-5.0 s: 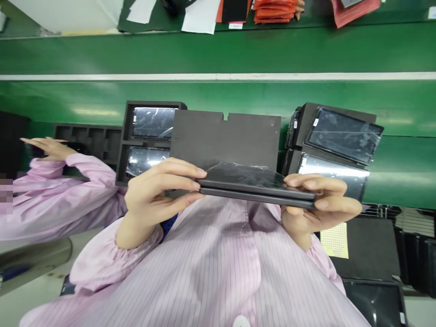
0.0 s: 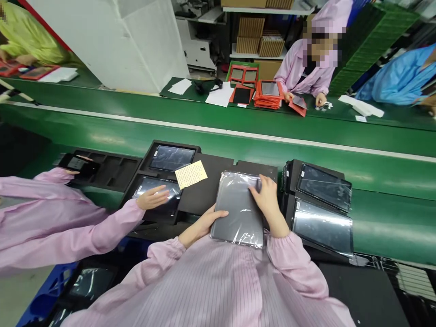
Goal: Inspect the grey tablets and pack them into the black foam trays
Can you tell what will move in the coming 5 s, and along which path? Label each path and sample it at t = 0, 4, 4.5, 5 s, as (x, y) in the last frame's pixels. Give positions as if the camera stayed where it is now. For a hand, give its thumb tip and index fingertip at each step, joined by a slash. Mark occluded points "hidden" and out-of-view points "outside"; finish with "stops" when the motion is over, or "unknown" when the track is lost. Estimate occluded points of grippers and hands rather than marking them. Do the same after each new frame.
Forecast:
grey tablet in plastic film: (239, 209) (233, 183) (250, 199) (251, 197)
grey tablet in plastic film: hidden (289, 220) (346, 235) (318, 219)
left hand: (222, 202)/(225, 202) (219, 161)/(217, 168) (238, 178)/(239, 182) (197, 182)/(194, 180)
right hand: (246, 187)/(248, 177) (297, 239)/(291, 236) (333, 247)/(319, 243) (281, 216)/(277, 220)

